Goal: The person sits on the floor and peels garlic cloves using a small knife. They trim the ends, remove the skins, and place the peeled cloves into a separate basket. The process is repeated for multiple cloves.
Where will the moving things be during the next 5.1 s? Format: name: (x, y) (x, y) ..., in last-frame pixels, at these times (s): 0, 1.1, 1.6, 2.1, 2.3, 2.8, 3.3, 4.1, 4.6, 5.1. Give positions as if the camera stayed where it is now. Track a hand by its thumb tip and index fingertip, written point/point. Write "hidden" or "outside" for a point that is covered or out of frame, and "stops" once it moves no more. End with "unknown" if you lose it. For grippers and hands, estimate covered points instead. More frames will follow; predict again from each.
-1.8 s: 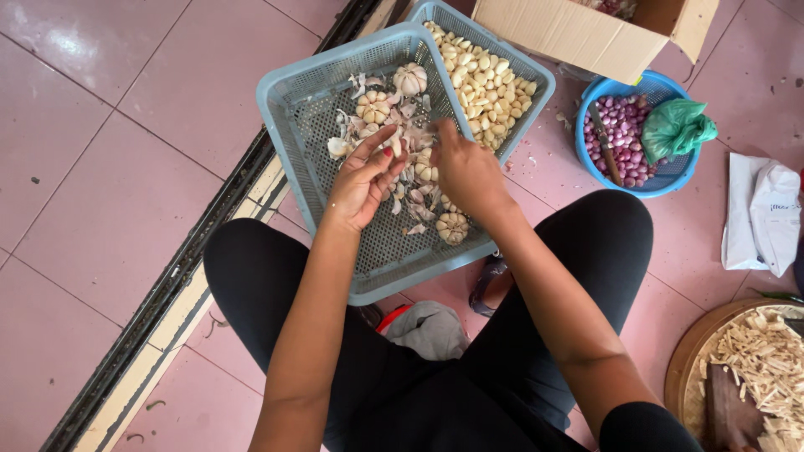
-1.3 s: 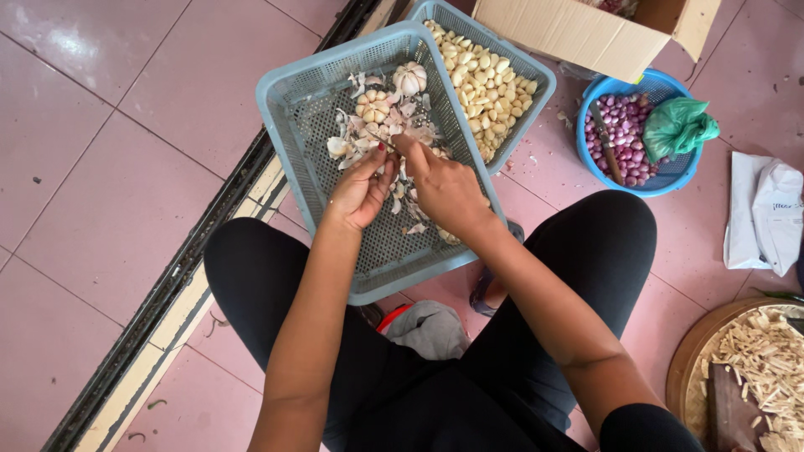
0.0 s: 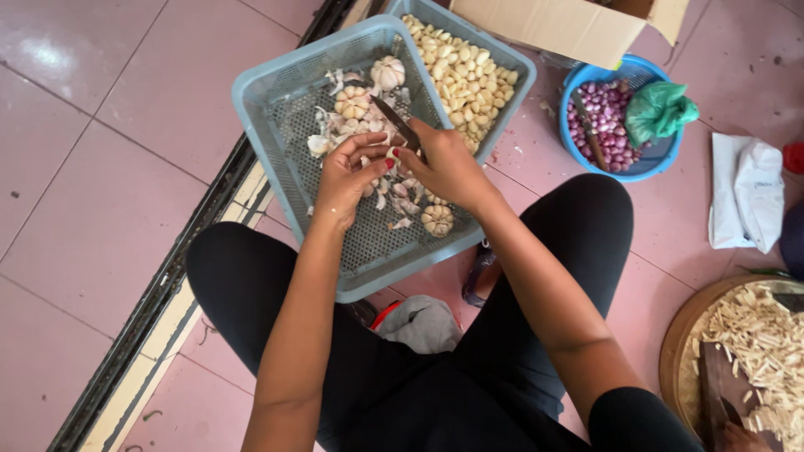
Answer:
small kitchen knife: (404, 131) (418, 127) (436, 142) (397, 133) (395, 133) (406, 136) (400, 129) (415, 122) (389, 134) (389, 133)
small garlic clove: (392, 153) (378, 135) (400, 148) (388, 138) (389, 142) (388, 139) (389, 141) (386, 144) (384, 137) (388, 146)
left hand: (389, 164)/(385, 138) (378, 139)/(381, 113) (396, 156)/(398, 139) (384, 144)/(379, 132) (386, 147)/(380, 136) (381, 146)/(381, 130) (385, 149)/(381, 133) (384, 151)/(383, 137) (381, 143)/(375, 135) (389, 150)/(381, 149)
right hand: (400, 154)/(409, 140) (404, 151)/(405, 148) (412, 151)/(413, 147) (401, 154)/(403, 120) (398, 154)/(403, 125) (402, 151)/(406, 132) (404, 148)/(411, 130) (396, 142)/(403, 140) (396, 152)/(397, 125) (397, 157)/(400, 138)

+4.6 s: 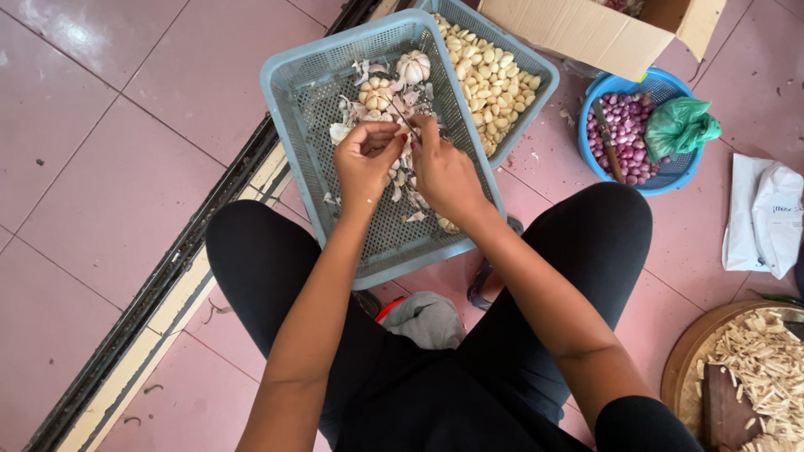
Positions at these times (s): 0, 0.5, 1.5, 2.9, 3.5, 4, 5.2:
small kitchen knife: (410, 128) (409, 128) (420, 124) (403, 128) (418, 124) (412, 122) (549, 88)
left hand: (400, 137)/(395, 129) (408, 144)/(400, 142) (407, 143)/(406, 124) (400, 130)/(397, 117) (396, 131)/(397, 110) (391, 133)/(393, 116) (386, 147)/(387, 127)
right hand: (415, 146)/(418, 120) (415, 152)/(419, 133) (418, 148)/(429, 129) (411, 150)/(415, 126) (424, 143)/(427, 120) (404, 144)/(416, 127) (520, 77)/(528, 63)

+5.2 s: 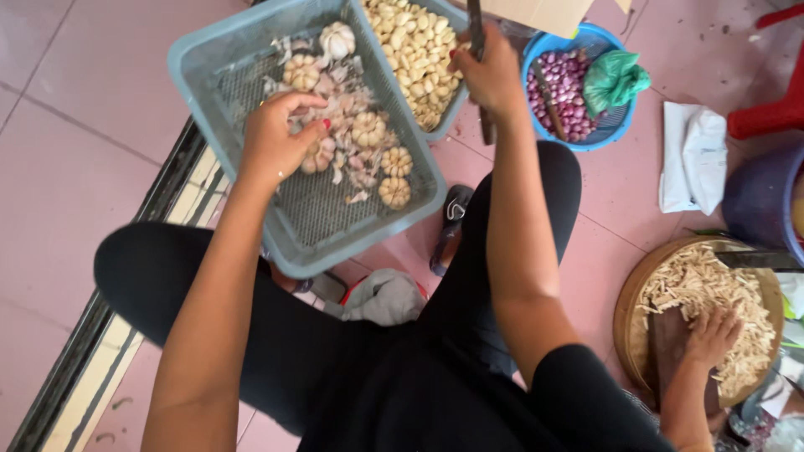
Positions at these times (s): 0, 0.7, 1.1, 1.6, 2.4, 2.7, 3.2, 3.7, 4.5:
small kitchen knife: (479, 53) (459, 133) (461, 55) (434, 80) (382, 107) (363, 94) (377, 56) (338, 77) (331, 83)
large garlic clove: hidden (429, 107) (440, 75) (399, 92) (377, 95) (351, 87) (341, 59) (330, 66) (326, 78)
left hand: (323, 128)/(321, 107) (347, 100)/(353, 89) (362, 97)/(367, 73) (388, 100)/(402, 77) (366, 87)/(385, 75) (343, 80)/(361, 72) (328, 72)/(336, 44) (323, 83)/(328, 65) (314, 87)/(325, 75)
right hand: (449, 43)/(456, 28) (420, 114)/(425, 97) (425, 63)/(442, 40) (403, 115)/(426, 59) (380, 132)/(390, 103) (364, 119)/(368, 93) (372, 74)/(379, 40) (350, 96)/(349, 62) (342, 103)/(338, 67)

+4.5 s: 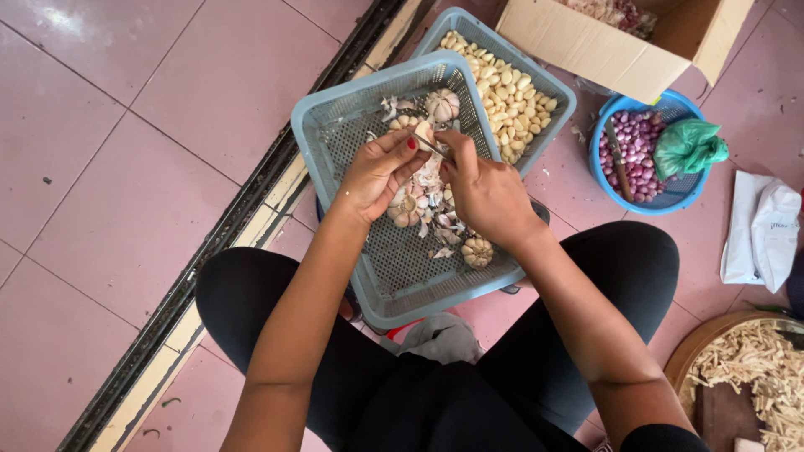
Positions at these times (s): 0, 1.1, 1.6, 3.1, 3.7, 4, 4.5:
small kitchen knife: (437, 149) (452, 150) (443, 153) (479, 138) (459, 151) (448, 158) (532, 97)
large garlic clove: (422, 134) (427, 136) (427, 142) (431, 155) (445, 172) (436, 177) hidden
left hand: (411, 143)/(420, 130) (416, 142)/(429, 124) (415, 145)/(427, 136) (422, 155)/(434, 151) (437, 172)/(446, 162) (424, 176)/(424, 161) (423, 163)/(427, 149)
right hand: (444, 168)/(447, 137) (455, 173)/(459, 136) (453, 169)/(448, 140) (467, 151)/(467, 134) (492, 120)/(494, 118) (443, 188)/(442, 167) (509, 128)/(526, 111)

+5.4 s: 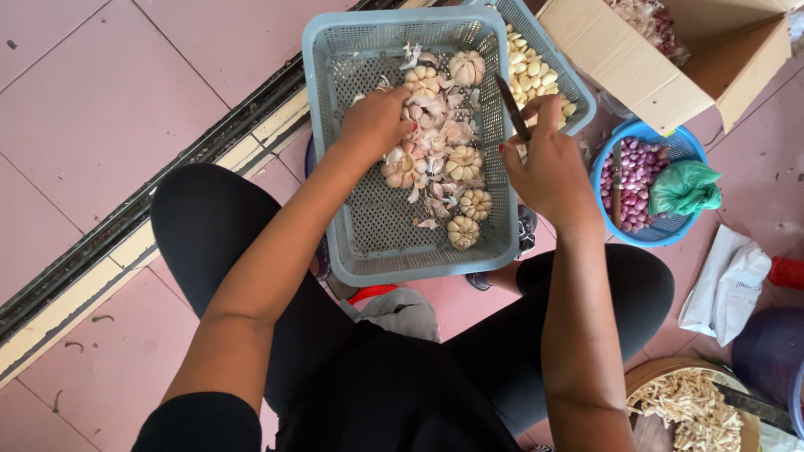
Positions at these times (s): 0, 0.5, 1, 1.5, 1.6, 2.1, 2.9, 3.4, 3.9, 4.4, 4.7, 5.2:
small kitchen knife: (516, 117) (510, 118) (505, 110) (499, 113) (497, 113) (489, 120) (482, 102) (490, 122) (486, 95) (463, 95) (461, 95) (454, 94)
partly opened garlic bulb: (422, 83) (425, 89) (459, 102) (462, 112) (460, 111) (459, 117) (459, 118) (467, 121) (464, 116) hidden hidden hidden
plump garlic clove: hidden hidden hidden (454, 107) (454, 106) (438, 93) (445, 111) (444, 112) (428, 90) (443, 87) (442, 87) (442, 99)
left hand: (409, 126)/(408, 105) (423, 93)/(440, 48) (466, 128)/(459, 82) (446, 127)/(451, 96) (445, 125)/(451, 93) (430, 100)/(433, 80) (440, 119)/(443, 102) (435, 109)/(443, 105) (420, 87)/(427, 79) (437, 99)/(440, 76) (440, 98)/(442, 80) (440, 107)/(440, 91)
right hand: (503, 146)/(531, 110) (505, 132)/(524, 116) (474, 122)/(493, 113) (467, 123)/(469, 124) (464, 123)/(468, 127) (464, 122)/(459, 117) (450, 124)/(461, 97) (459, 132)/(459, 101) (454, 120)/(470, 98) (460, 120)/(464, 89) (454, 117)/(470, 83) (446, 117)/(460, 90)

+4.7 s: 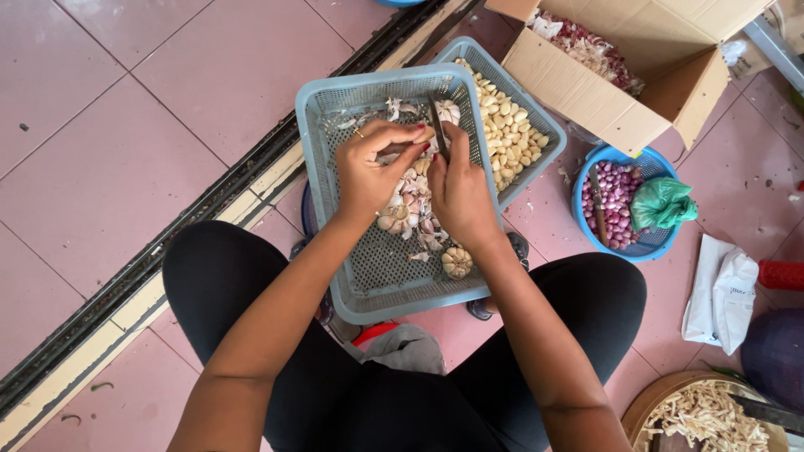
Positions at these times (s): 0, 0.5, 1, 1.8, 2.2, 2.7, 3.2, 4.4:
small kitchen knife: (441, 138) (435, 138) (433, 140) (444, 145) (460, 135) (435, 143) (425, 140) (426, 139)
plump garlic clove: (423, 133) (424, 143) (424, 151) (427, 144) (423, 137) (418, 135) (416, 138) (413, 132)
left hand: (423, 142)/(422, 126) (423, 150)/(421, 137) (419, 162)/(420, 153) (418, 148)/(424, 128) (421, 144)/(426, 124) (413, 142)/(417, 122) (410, 145)/(414, 129) (402, 134)/(413, 124)
right hand: (436, 158)/(448, 127) (430, 158)/(439, 134) (427, 163)/(436, 148) (434, 157)/(446, 140) (450, 146)/(462, 128) (436, 159)/(447, 131) (424, 164)/(432, 130) (425, 162)/(433, 128)

